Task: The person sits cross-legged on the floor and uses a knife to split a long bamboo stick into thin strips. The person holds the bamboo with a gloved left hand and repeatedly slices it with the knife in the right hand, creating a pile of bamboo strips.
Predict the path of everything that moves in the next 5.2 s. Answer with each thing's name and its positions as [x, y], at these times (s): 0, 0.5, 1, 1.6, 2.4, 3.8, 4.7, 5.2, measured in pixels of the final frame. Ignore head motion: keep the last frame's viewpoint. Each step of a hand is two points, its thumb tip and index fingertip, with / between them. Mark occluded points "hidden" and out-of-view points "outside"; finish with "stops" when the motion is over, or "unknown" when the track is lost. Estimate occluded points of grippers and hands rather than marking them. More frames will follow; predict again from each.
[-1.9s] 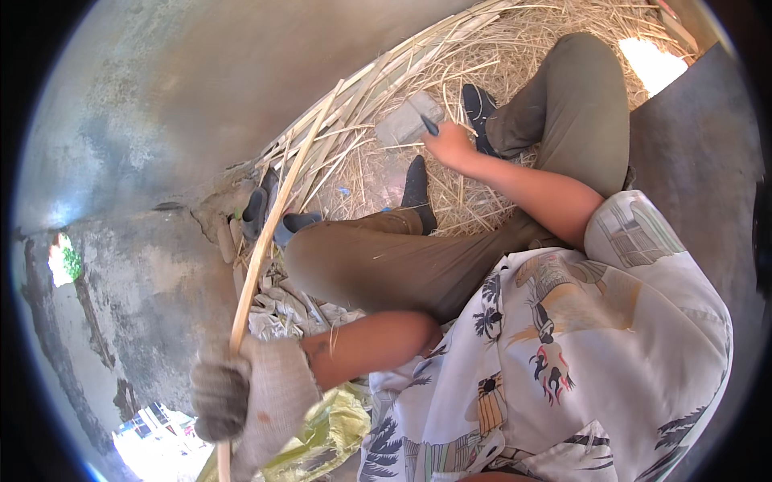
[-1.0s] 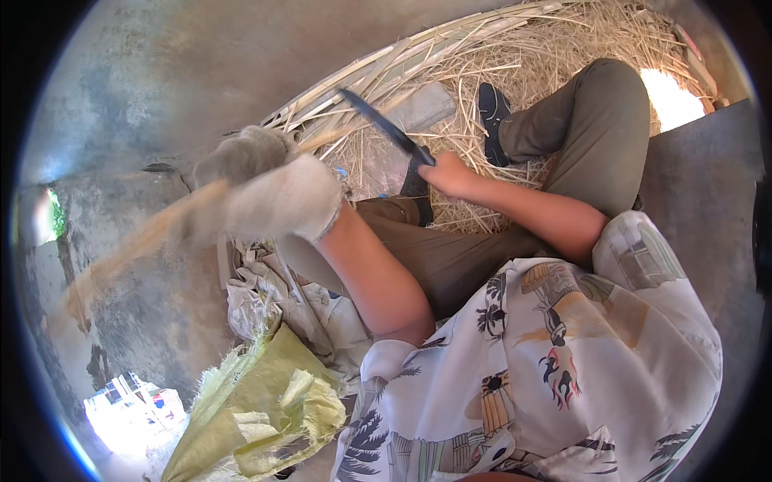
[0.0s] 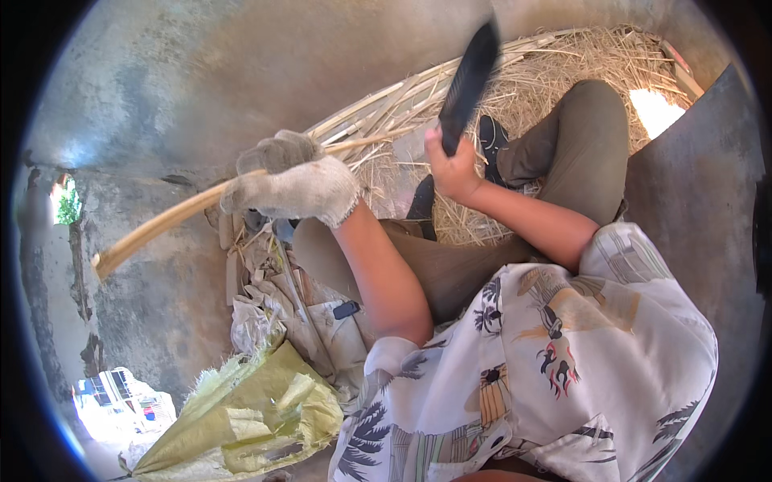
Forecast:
long bamboo stick: [229, 187] [244, 181] [247, 187] [259, 171] [273, 218] [239, 200] [254, 172] [235, 148]
black knife: [468, 87] [416, 136] [398, 131] [400, 140] [393, 104] [405, 121] [404, 73] [375, 39]
left hand: [220, 218]/[273, 171] [211, 225]/[268, 181] [209, 235]/[271, 190] [213, 225]/[273, 178] [164, 344]/[210, 287] [206, 237]/[263, 199] [211, 219]/[276, 173] [194, 181]/[255, 152]
right hand: [423, 141]/[427, 150] [421, 156]/[429, 165] [424, 162]/[433, 165] [424, 164]/[431, 164] [408, 140]/[414, 146] [412, 158]/[419, 160] [425, 131]/[429, 141] [361, 89]/[368, 106]

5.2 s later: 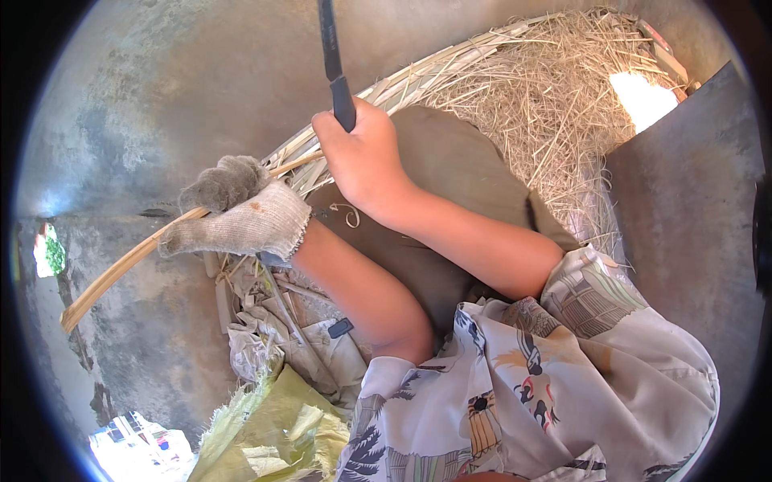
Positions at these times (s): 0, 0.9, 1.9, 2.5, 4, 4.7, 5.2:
long bamboo stick: [197, 214] [202, 244] [209, 245] [279, 187] [266, 198] [250, 208] [272, 133]
black knife: [333, 60] [432, 211] [425, 95] [414, 133] [457, 242] [452, 177] [422, 73]
left hand: [163, 261]/[219, 212] [177, 293]/[213, 224] [175, 301]/[233, 244] [180, 305]/[232, 240] [170, 272]/[189, 213] [151, 279]/[200, 218] [153, 148]/[215, 133]
right hand: [323, 121]/[333, 139] [465, 245]/[477, 245] [402, 149]/[405, 154] [424, 177]/[435, 186] [512, 245]/[510, 238] [486, 207]/[497, 195] [404, 87]/[417, 109]

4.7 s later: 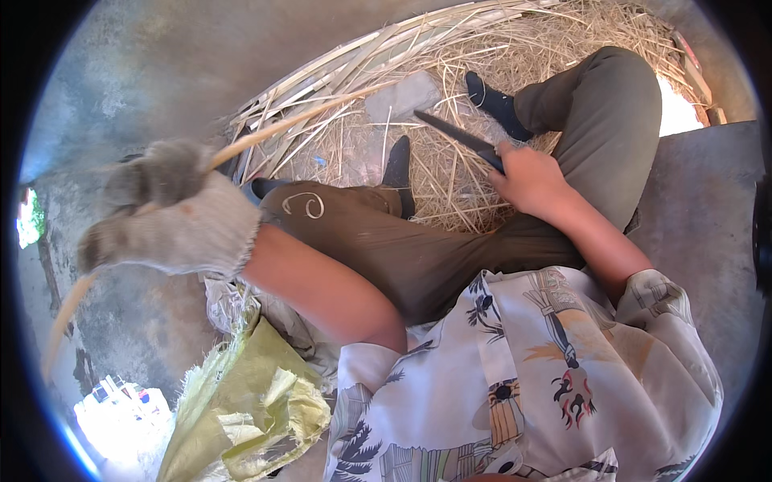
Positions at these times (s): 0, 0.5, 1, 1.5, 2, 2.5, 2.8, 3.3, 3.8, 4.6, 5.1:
long bamboo stick: [221, 157] [260, 64] [256, 43] [287, 18] [306, 17] [262, 43] [269, 49] [270, 48] [203, 91] [188, 190] [254, 71]
black knife: [462, 136] [451, 17] [418, 26] [448, 35] [422, 64] [395, 69] [378, 46] [413, 24] [397, 41] [395, 66] [372, 13]
left hand: [95, 265]/[161, 171] [114, 89]/[190, 64] [116, 58]/[189, 33] [150, 10]/[216, 3] [135, 39]/[222, 16] [98, 101]/[184, 56] [103, 90]/[194, 53] [103, 95]/[195, 60] [61, 212]/[124, 139] unknown
right hand: [496, 175]/[508, 164] [427, 29]/[437, 55] [414, 56]/[421, 69] [424, 78]/[429, 91] [434, 92]/[444, 99] [413, 103]/[422, 111] [395, 78]/[407, 85] [420, 58]/[430, 70] [402, 81]/[411, 89] [400, 95]/[413, 95] [373, 37]/[387, 57]

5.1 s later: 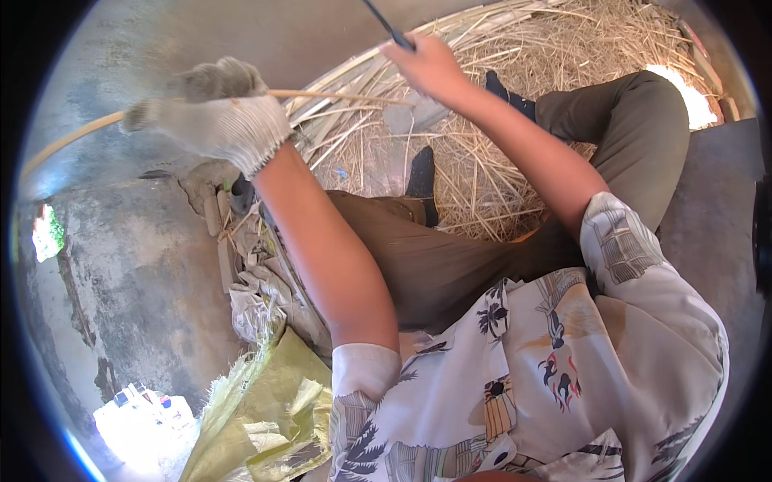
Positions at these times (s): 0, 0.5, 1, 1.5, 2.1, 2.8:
long bamboo stick: [271, 93] [266, 79] [270, 80] [268, 79] [302, 53] [274, 83]
black knife: [386, 24] [401, 33] [397, 46] [458, 110] [443, 69] [406, 56]
left hand: [119, 120]/[194, 89] [125, 110]/[194, 76] [136, 116]/[198, 68] [137, 113]/[196, 66] outside/[218, 1] [144, 49]/[186, 45]
right hand: [389, 49]/[405, 68] [410, 68]/[424, 82] [413, 81]/[427, 92] [462, 129]/[472, 134] [436, 109]/[443, 123] [421, 85]/[427, 94]

